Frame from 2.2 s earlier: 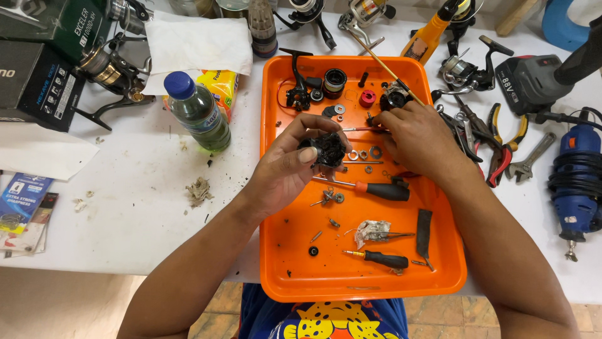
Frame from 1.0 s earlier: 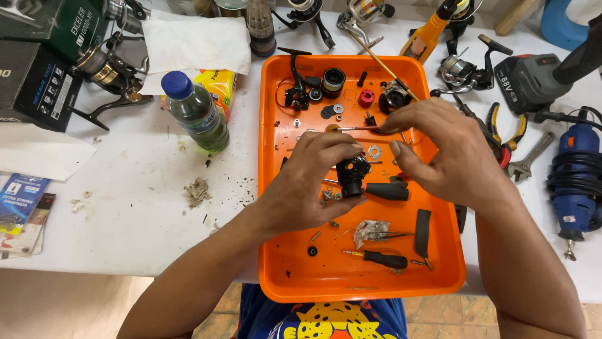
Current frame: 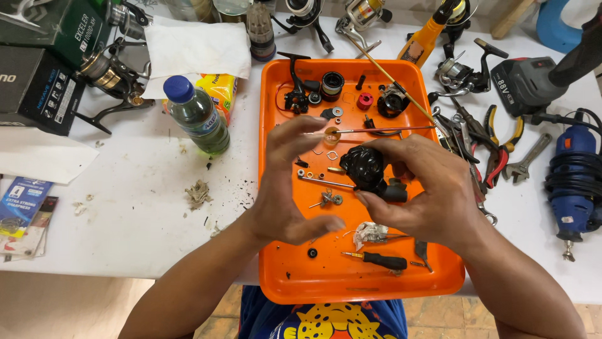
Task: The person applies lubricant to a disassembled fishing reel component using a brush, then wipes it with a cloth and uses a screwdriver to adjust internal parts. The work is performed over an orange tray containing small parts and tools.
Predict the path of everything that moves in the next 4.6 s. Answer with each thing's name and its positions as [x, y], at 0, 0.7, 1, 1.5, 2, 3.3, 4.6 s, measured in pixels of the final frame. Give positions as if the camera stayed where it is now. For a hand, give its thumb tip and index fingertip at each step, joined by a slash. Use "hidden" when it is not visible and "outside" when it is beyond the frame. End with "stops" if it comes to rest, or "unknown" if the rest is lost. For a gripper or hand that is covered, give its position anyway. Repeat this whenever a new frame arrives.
black fishing reel body: [364, 167] [350, 206] [345, 204] [330, 159] [345, 171] [355, 203] [353, 207]
crumpled stained white tissue: [370, 234] [370, 234] [370, 234] [370, 234] [366, 236] [383, 164] [378, 174]
left hand: [342, 224]/[318, 139] [302, 200]/[343, 157] [327, 226]/[356, 168] [323, 168]/[345, 141] [343, 179]/[351, 143] [354, 230]/[372, 150] [345, 228]/[374, 156]
right hand: [358, 190]/[368, 144] [354, 234]/[348, 176] [344, 221]/[342, 176] [407, 166]/[418, 157] [365, 238]/[374, 228] [390, 165]/[394, 161] [383, 173]/[379, 162]

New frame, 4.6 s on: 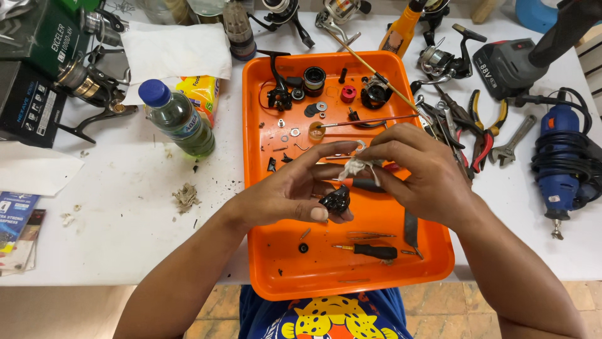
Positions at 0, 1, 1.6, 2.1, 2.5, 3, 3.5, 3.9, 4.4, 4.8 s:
black fishing reel body: [336, 200] [320, 164] [314, 161] [310, 162] [304, 159] [308, 162] [306, 165] [310, 167] stops
crumpled stained white tissue: [359, 166] [354, 200] [342, 229] stops
yellow utility knife: [429, 154] [429, 154] [429, 154] [439, 157] [449, 137] [441, 129] [365, 162] [352, 152] [350, 163] [347, 164]
left hand: [327, 221]/[355, 148] [329, 177]/[344, 148] [305, 140]/[335, 142] [297, 130]/[331, 156] [320, 152]/[328, 157] [327, 171]/[326, 158] [330, 179]/[328, 161] [332, 184]/[333, 165] stops
right hand: [366, 165]/[361, 153] [357, 194]/[356, 190] [380, 187]/[383, 189] [430, 146]/[443, 144] [443, 137]/[460, 139] [441, 148]/[453, 136] [378, 172]/[387, 157] [373, 163]/[370, 162] [372, 174]/[370, 162] [369, 177]/[369, 166]

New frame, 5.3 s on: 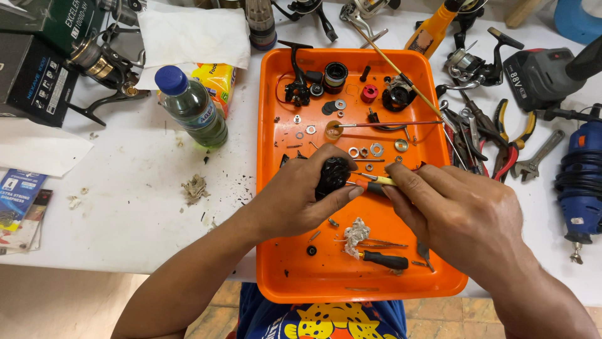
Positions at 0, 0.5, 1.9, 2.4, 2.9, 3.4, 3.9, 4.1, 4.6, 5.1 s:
black fishing reel body: [333, 176] [335, 180] [335, 181] [338, 186] [337, 182] [339, 183] [341, 187] [341, 187] [344, 193] [345, 201]
yellow utility knife: [382, 180] [385, 182] [367, 186] [366, 189] [366, 186] [366, 184] [365, 188] [365, 189] [364, 192] [366, 201]
left hand: [358, 191]/[350, 168] [360, 198]/[348, 183] [363, 195]/[339, 184] [363, 201]/[349, 193] [363, 195]/[348, 186] [362, 196]/[351, 182] [357, 198]/[348, 182] [356, 199]/[348, 182] [358, 211]/[351, 190] [361, 224]/[358, 198]
right hand: [389, 183]/[393, 170] [392, 187]/[389, 175] [371, 199]/[376, 195] [375, 199]/[371, 203] [369, 194]/[375, 190] [370, 190]/[379, 190] [365, 197]/[382, 200] [364, 200]/[381, 201] [365, 204]/[386, 208] [370, 212]/[384, 219]

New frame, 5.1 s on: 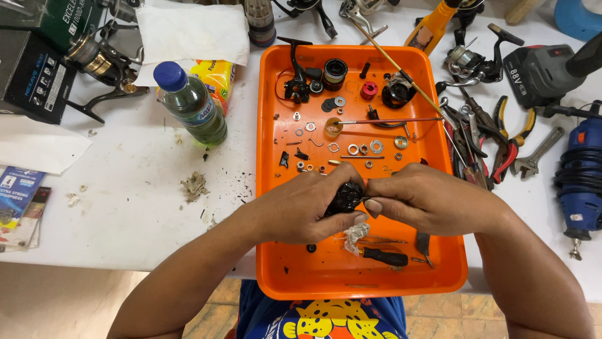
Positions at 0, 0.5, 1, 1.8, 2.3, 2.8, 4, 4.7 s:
black fishing reel body: [345, 198] [347, 202] [344, 198] [342, 180] [345, 180] [346, 185] [334, 154] [336, 157]
yellow utility knife: [366, 198] [367, 203] [365, 200] [384, 174] [378, 185] [366, 187] [366, 167] [361, 168]
left hand: [361, 221]/[358, 195] [361, 222]/[363, 193] [361, 219]/[360, 189] [361, 201]/[340, 180] [360, 210]/[355, 181] [367, 207]/[353, 167] [333, 154]/[352, 139] [338, 161]/[358, 147]
right hand: [370, 209]/[384, 216] [371, 203]/[376, 228] [373, 198]/[360, 218] [390, 182]/[408, 196] [384, 195]/[381, 196] [370, 196]/[386, 198] [374, 174]/[372, 177] [364, 173]/[369, 184]

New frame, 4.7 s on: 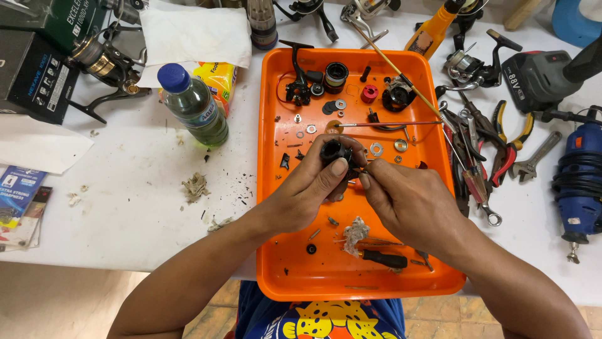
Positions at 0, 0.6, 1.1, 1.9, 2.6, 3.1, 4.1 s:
left hand: [340, 163]/[359, 150] [348, 169]/[359, 149] [348, 181]/[361, 150] stops
right hand: [364, 175]/[370, 186] [365, 181]/[374, 191] [363, 175]/[376, 195] [361, 183]/[377, 197] [366, 180]/[376, 192] [360, 186]/[377, 202] [366, 182]/[365, 190]

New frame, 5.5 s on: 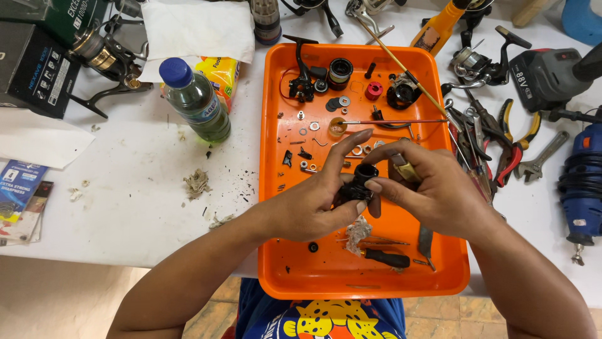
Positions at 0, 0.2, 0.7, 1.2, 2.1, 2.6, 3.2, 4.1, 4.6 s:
black fishing reel body: [357, 186] [363, 174] [350, 175] [353, 178] [357, 182] [355, 189] [354, 190] stops
yellow utility knife: [405, 169] [418, 159] [409, 172] [381, 180] [380, 182] [377, 186] [374, 186] stops
left hand: [362, 205]/[370, 133] [363, 192]/[370, 157] [355, 186]/[366, 163] [355, 187]/[369, 169] [360, 197]/[375, 170] [360, 209]/[374, 173] [363, 209]/[374, 175] [361, 208]/[370, 171] [358, 212]/[372, 177]
right hand: [370, 182]/[366, 164] [383, 179]/[386, 160] [374, 186]/[378, 170] [381, 189]/[398, 204] [381, 192]/[399, 204] [382, 195]/[403, 207] [376, 199]/[392, 207] [374, 196]/[393, 205] [372, 199]/[386, 208]

